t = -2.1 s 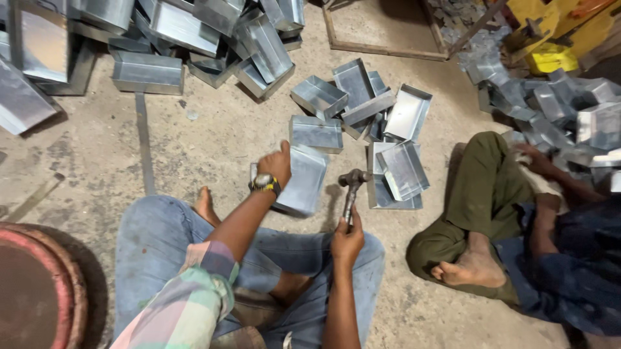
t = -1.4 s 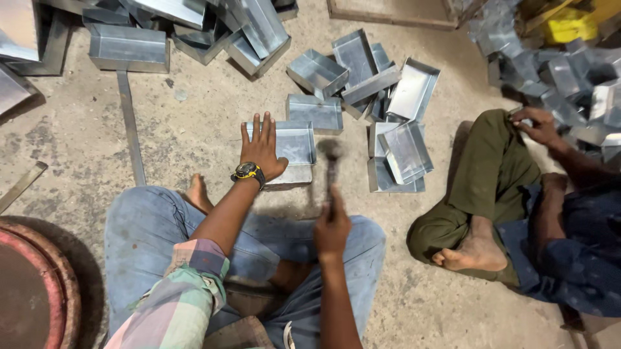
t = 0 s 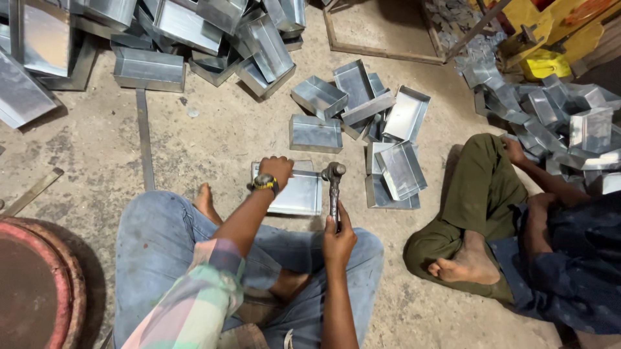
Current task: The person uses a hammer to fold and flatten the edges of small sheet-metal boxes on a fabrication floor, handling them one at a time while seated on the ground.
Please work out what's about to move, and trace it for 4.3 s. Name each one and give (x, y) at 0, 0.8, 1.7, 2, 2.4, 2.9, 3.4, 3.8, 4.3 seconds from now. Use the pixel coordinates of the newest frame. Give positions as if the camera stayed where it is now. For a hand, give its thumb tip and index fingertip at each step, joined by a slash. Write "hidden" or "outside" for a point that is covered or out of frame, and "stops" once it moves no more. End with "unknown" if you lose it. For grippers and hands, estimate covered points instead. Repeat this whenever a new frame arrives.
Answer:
ball-peen hammer: (334, 192) (336, 177) (412, 212) (312, 186) (330, 186) (342, 172) (385, 193) (393, 192) (350, 196)
small sheet-metal box: (289, 191) (282, 175) (289, 185) (292, 177) (299, 175) (285, 177) (284, 168) (278, 182) (279, 183)
left hand: (292, 174)/(289, 169) (292, 181)/(289, 164) (254, 191)/(248, 171) (264, 193)/(255, 174) (263, 177)/(259, 162) (281, 164)/(281, 159) (270, 168)/(271, 160) (275, 176)/(276, 169) (275, 178)/(276, 171)
right hand: (329, 220)/(340, 205) (337, 198)/(347, 181) (376, 232)/(406, 224) (304, 213)/(317, 196) (317, 217)/(333, 199) (336, 202)/(348, 174) (376, 221)/(397, 197) (361, 202)/(378, 192) (338, 225)/(356, 205)

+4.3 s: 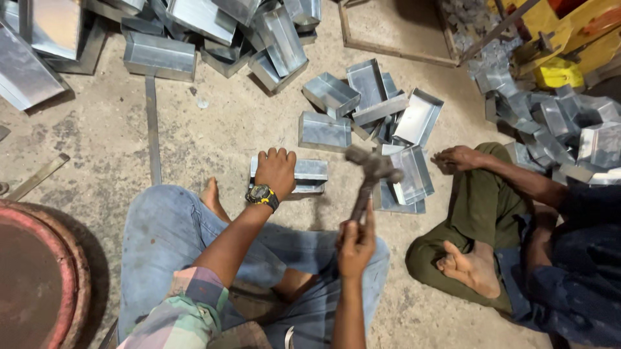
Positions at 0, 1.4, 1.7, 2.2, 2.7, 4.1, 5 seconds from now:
ball-peen hammer: (364, 194) (294, 187) (308, 196) (366, 206) (356, 205) (337, 213) (391, 212)
small sheet-metal box: (290, 174) (310, 168) (313, 172) (269, 72) hidden hidden hidden
small sheet-metal box: (325, 132) (325, 132) (325, 132) (325, 132) (325, 132) (314, 143) (309, 163)
left hand: (286, 168)/(288, 162) (272, 182)/(268, 168) (276, 187)/(270, 171) (266, 99)/(245, 83) (262, 125)/(243, 124) (302, 151)/(302, 148) (320, 162)/(307, 135)
right hand: (350, 222)/(369, 203) (292, 217)/(304, 189) (306, 224)/(318, 200) (352, 228)/(368, 215) (344, 225)/(357, 212) (326, 234)/(339, 221) (370, 241)/(389, 230)

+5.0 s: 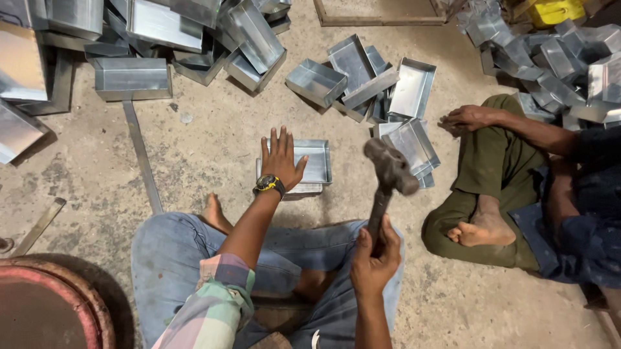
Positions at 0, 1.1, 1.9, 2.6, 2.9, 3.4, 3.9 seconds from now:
ball-peen hammer: (380, 202) (361, 197) (350, 203) (372, 197) (358, 197) (377, 208) (334, 198)
small sheet-metal box: (296, 162) (299, 165) (305, 163) (293, 186) (291, 184) (295, 166) (291, 160)
left hand: (305, 160)/(287, 136) (301, 165)/(298, 137) (305, 170)/(304, 139) (295, 194)/(293, 161) (295, 179)/(291, 164) (303, 183)/(287, 146) (297, 175)/(289, 138)
right hand: (364, 235)/(381, 221) (353, 228)/(367, 211) (342, 236)/(349, 225) (352, 224)/(364, 209) (351, 227)/(353, 221) (366, 237)/(368, 224) (339, 222)/(345, 216)

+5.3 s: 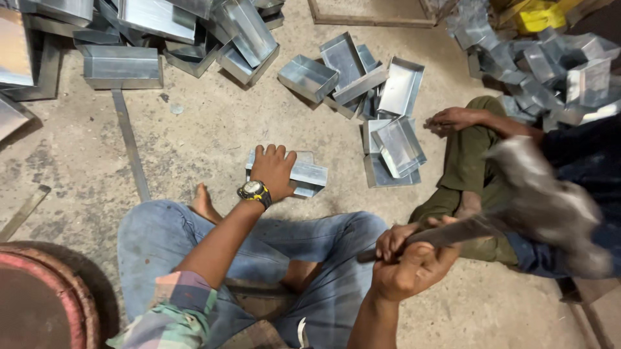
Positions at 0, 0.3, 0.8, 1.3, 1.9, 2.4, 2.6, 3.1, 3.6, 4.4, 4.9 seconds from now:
ball-peen hammer: (475, 225) (356, 181) (352, 181) (349, 191) (346, 171) (367, 184) (372, 187) (396, 193) (315, 174) (302, 179) (272, 188)
small sheet-metal box: (287, 174) (289, 171) (287, 169) (288, 171) (315, 170) (292, 170) (289, 170) (311, 166) (315, 164) (310, 168) (300, 186)
left hand: (288, 179)/(289, 159) (290, 171)/(289, 158) (288, 170)/(288, 157) (288, 169)/(287, 154) (291, 183)/(287, 167) (291, 165)/(292, 157) (282, 164)/(283, 152) (274, 183)/(268, 168) (275, 179)/(269, 164) (271, 176)/(267, 170) (267, 183)/(265, 191)
right hand: (421, 244)/(430, 223) (353, 205)/(354, 206) (350, 207)/(344, 209) (348, 214)/(341, 219) (331, 201)/(335, 195) (363, 220)/(364, 213) (368, 224)/(370, 214) (335, 213)/(351, 192) (314, 213)/(326, 182) (306, 215)/(315, 188) (281, 212)/(290, 188)

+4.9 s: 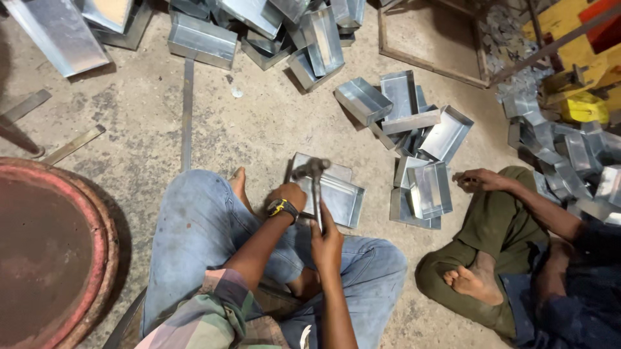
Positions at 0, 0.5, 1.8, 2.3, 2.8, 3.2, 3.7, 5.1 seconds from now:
ball-peen hammer: (316, 194) (420, 204) (354, 199) (335, 202) (332, 206) (393, 228) (361, 209) (497, 252)
small sheet-metal box: (330, 200) (351, 181) (351, 178) (351, 180) (347, 179) (349, 180) (344, 173) (312, 182)
left hand: (300, 188)/(295, 194) (317, 186)/(312, 171) (309, 182)/(307, 170) (308, 184)/(306, 173) (310, 185)/(306, 166) (309, 184)/(305, 164) (312, 185)/(304, 166) (313, 178)/(318, 172)
right hand: (318, 219)/(333, 199) (389, 237)/(424, 217) (347, 236)/(360, 213) (331, 236)/(343, 214) (329, 235)/(339, 214) (363, 255)/(391, 242) (350, 243)/(368, 225) (447, 273)/(489, 264)

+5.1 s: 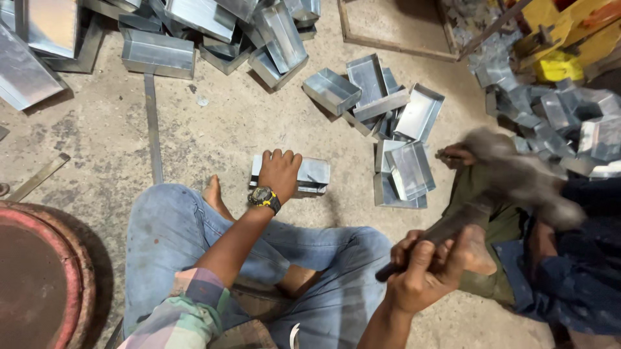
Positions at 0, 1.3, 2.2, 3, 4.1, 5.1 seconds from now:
ball-peen hammer: (471, 213) (347, 194) (361, 200) (339, 206) (334, 200) (396, 206)
small sheet-metal box: (291, 173) (290, 174) outside hidden hidden hidden
small sheet-metal box: (331, 91) (331, 91) (331, 91) (331, 91) (289, 130) (315, 155)
left hand: (291, 169)/(295, 162) (292, 168)/(295, 159) outside (320, 146)/(312, 131) (326, 141)/(322, 138) (317, 164)/(311, 130)
right hand: (424, 241)/(464, 226) (339, 225)/(353, 206) (350, 216)/(368, 203) (328, 226)/(341, 214) (326, 222)/(336, 209) (376, 232)/(396, 216)

